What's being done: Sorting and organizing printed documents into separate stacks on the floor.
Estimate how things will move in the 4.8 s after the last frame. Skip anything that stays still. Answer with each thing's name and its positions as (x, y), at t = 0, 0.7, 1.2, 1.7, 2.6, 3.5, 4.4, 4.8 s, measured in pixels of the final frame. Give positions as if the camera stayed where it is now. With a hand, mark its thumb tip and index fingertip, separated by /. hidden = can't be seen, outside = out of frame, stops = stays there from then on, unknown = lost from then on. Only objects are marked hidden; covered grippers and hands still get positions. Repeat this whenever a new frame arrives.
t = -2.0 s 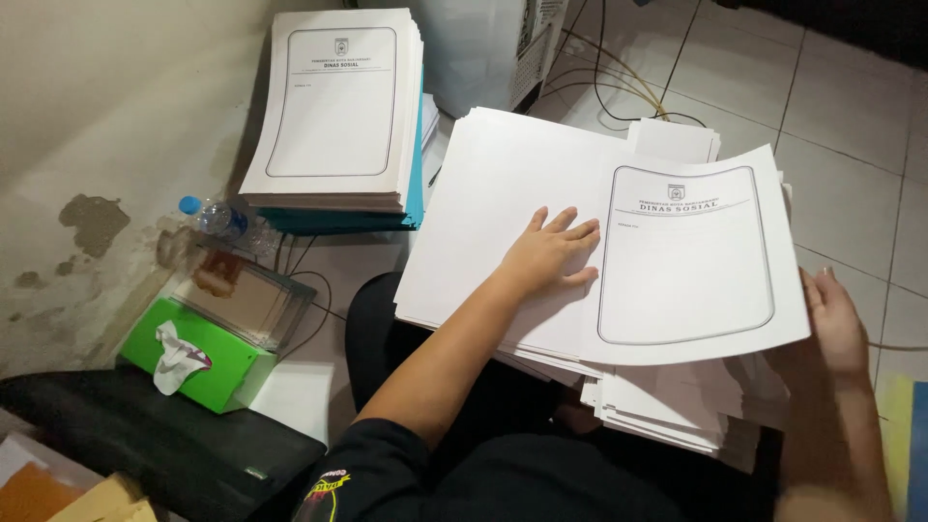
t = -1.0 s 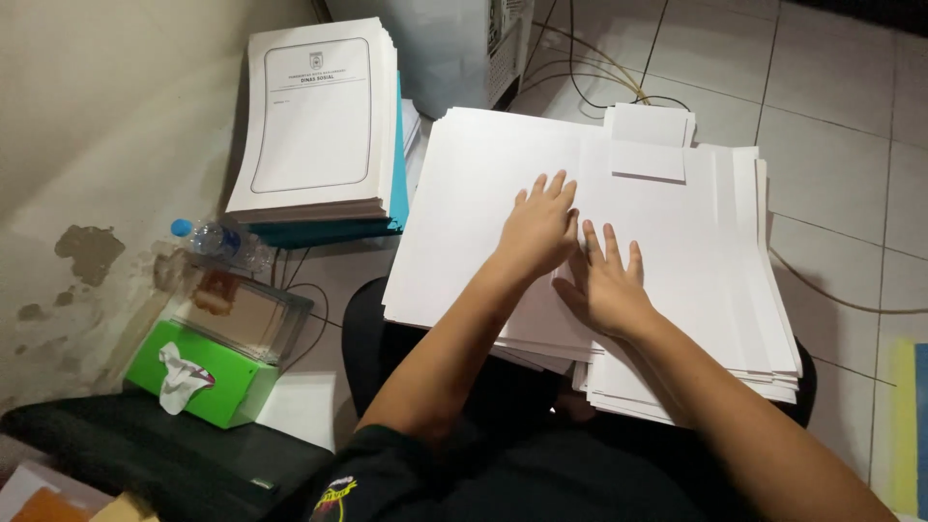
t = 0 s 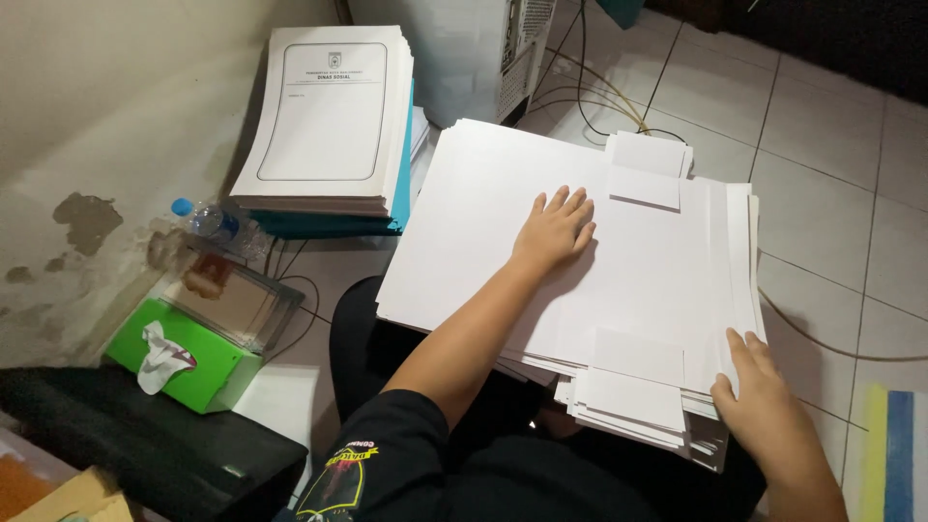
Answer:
white printed folder: (580, 258) (593, 235) (607, 236) (589, 234) (592, 243) (572, 230) (589, 245) (619, 258)
left hand: (591, 225)/(590, 202) (602, 240)/(596, 201) (601, 233)/(591, 194) (599, 236)/(588, 194) (601, 239)/(593, 197) (594, 234)/(592, 199) (591, 226)/(589, 195) (589, 306)/(584, 272)
right hand: (726, 380)/(733, 333) (668, 275)/(702, 251) (674, 243)/(706, 224) (684, 231)/(710, 211) (661, 358)/(675, 288) (603, 206)/(639, 206) (668, 244)/(710, 228) (672, 263)/(714, 243)

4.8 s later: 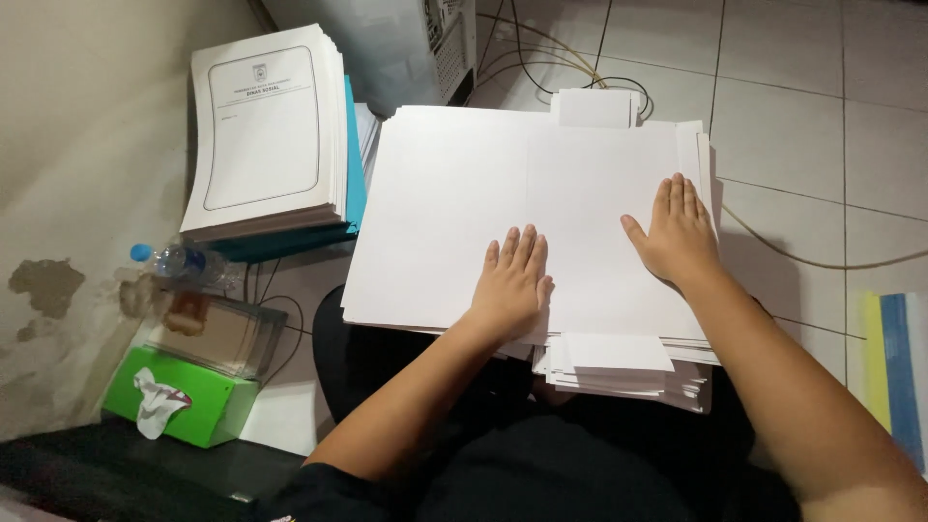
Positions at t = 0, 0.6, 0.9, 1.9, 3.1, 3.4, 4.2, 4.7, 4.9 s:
white printed folder: (534, 229) (547, 201) (523, 222) (406, 210) stops
white printed folder: (264, 128) (264, 128) (264, 128) (253, 129) (612, 237) (616, 232) (611, 236) (615, 218) (614, 203)
left hand: (547, 277)/(541, 243) (555, 150)/(540, 123) (560, 223)/(548, 186) (319, 210)/(307, 185) (542, 260)/(540, 221) (534, 263)/(535, 219) (536, 277)/(529, 217) (528, 246)/(532, 215) (524, 243)/(533, 212)
right hand: (626, 217)/(667, 188) (626, 212)/(669, 184) (624, 214)/(668, 181) (469, 292)/(488, 251) (678, 315)/(691, 274) (691, 307)/(693, 266) (686, 306)/(714, 268) (756, 208)/(697, 207) (688, 220)/(652, 213)

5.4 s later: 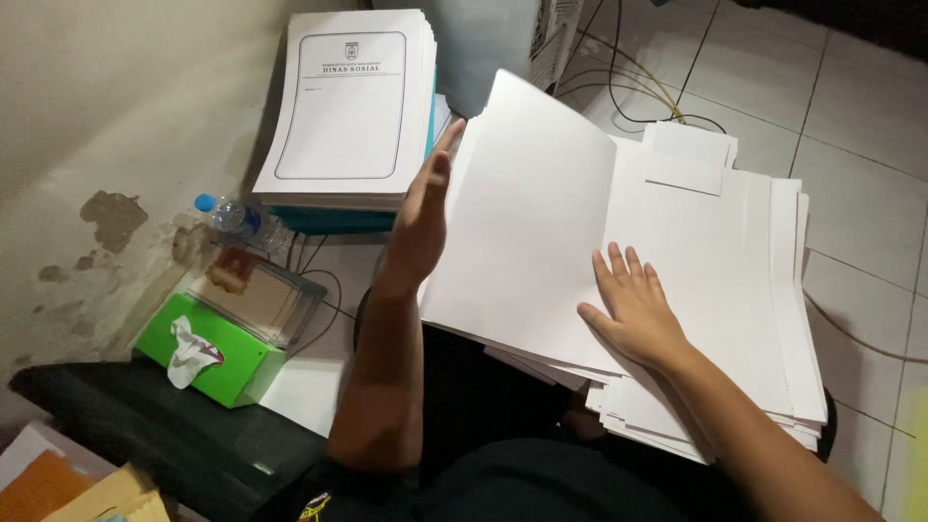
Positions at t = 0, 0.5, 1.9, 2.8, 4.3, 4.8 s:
white printed folder: (616, 268) (619, 262) (607, 257) (608, 256) (601, 252) (613, 255)
left hand: (453, 161)/(471, 124) (629, 220)/(635, 205) (626, 223)/(625, 213) (624, 224)/(623, 219) (633, 238)/(628, 200) (628, 233)/(628, 202)
right hand: (579, 304)/(597, 257) (582, 299)/(594, 263) (756, 402)/(740, 347) (751, 389)/(796, 348) (717, 187)/(753, 169) (694, 319)/(697, 316)

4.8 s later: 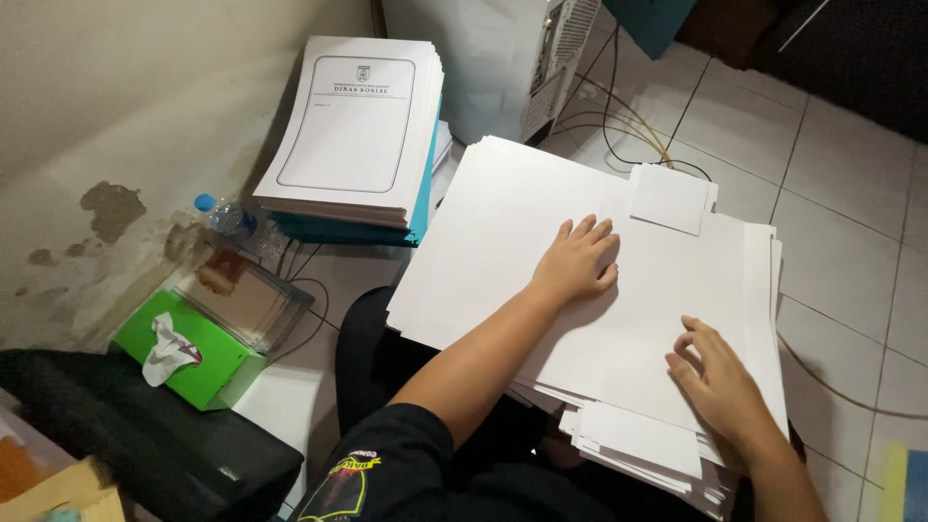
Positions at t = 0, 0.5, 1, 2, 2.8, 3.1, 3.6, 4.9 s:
left hand: (613, 268)/(614, 238) (607, 268)/(612, 249) (607, 266)/(611, 251) (592, 247)/(594, 224) (595, 243)/(596, 216) (598, 245)/(599, 220) (627, 216)/(619, 183) (394, 210)/(382, 180)
right hand: (672, 354)/(675, 352) (696, 398)/(690, 371) (669, 434)/(649, 467) (608, 229)/(656, 219) (689, 246)/(735, 239) (655, 368)/(718, 340) (604, 400)/(669, 356) (526, 261)/(539, 276)

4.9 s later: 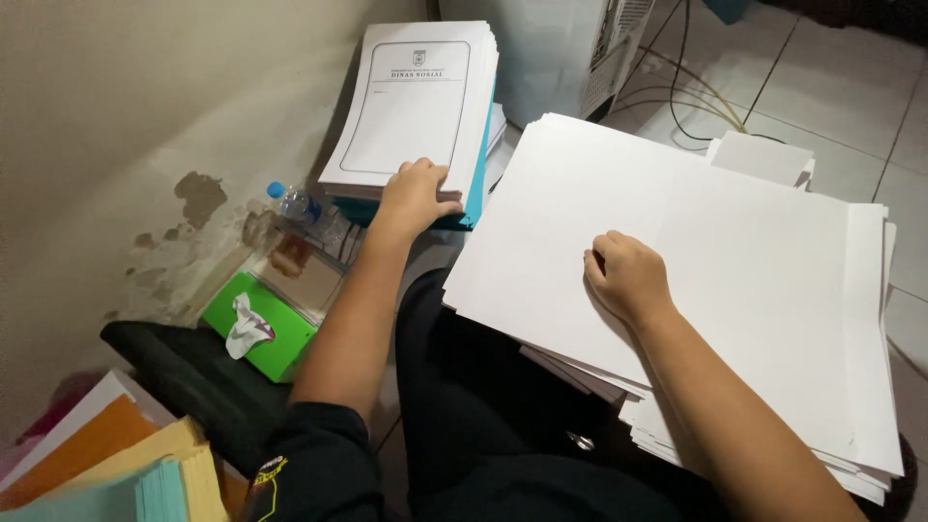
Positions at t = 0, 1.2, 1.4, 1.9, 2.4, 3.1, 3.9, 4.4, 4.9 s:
white printed folder: (407, 109) (404, 105) (404, 104) (406, 128) (605, 228) (754, 303) (748, 299) (752, 289) (732, 254)
left hand: (454, 199)/(442, 168) (455, 183)/(440, 168) (455, 182)/(433, 162) (465, 225)/(446, 195) (699, 337)/(705, 333) (664, 285)/(667, 254) (659, 300)/(665, 257) (661, 293)/(667, 257) (639, 272)/(657, 246)
right hand: (590, 250)/(603, 266) (596, 250)/(604, 264) (596, 249)/(603, 264) (599, 249)/(606, 265) (689, 272)/(673, 245) (858, 391)/(885, 350) (839, 380)/(876, 340) outside/(892, 325) (658, 313)/(681, 281)

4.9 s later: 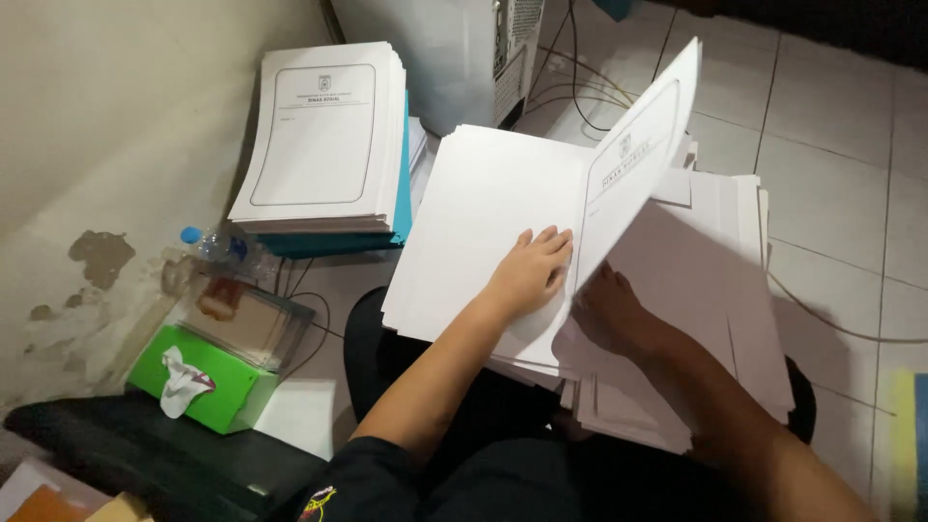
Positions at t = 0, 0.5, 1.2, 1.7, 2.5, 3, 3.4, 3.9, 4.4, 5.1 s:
white printed folder: (638, 239) (593, 273) (593, 268) (576, 265) (579, 268) (581, 269) (576, 264) (578, 269) stops
left hand: (559, 270)/(571, 243) (538, 233)/(530, 201) (598, 243)/(606, 218) (592, 241)/(591, 238) (596, 246)/(599, 222) (594, 241)/(600, 219) (594, 245)/(599, 220) stops
right hand: (583, 304)/(599, 271) (558, 327)/(566, 278) (688, 338)/(674, 293) (738, 390)/(726, 340) (686, 232)/(715, 201) (691, 237)/(709, 206) (683, 347)/(687, 296) (693, 356)/(695, 367) (623, 379)/(649, 354) (604, 229)/(634, 201)

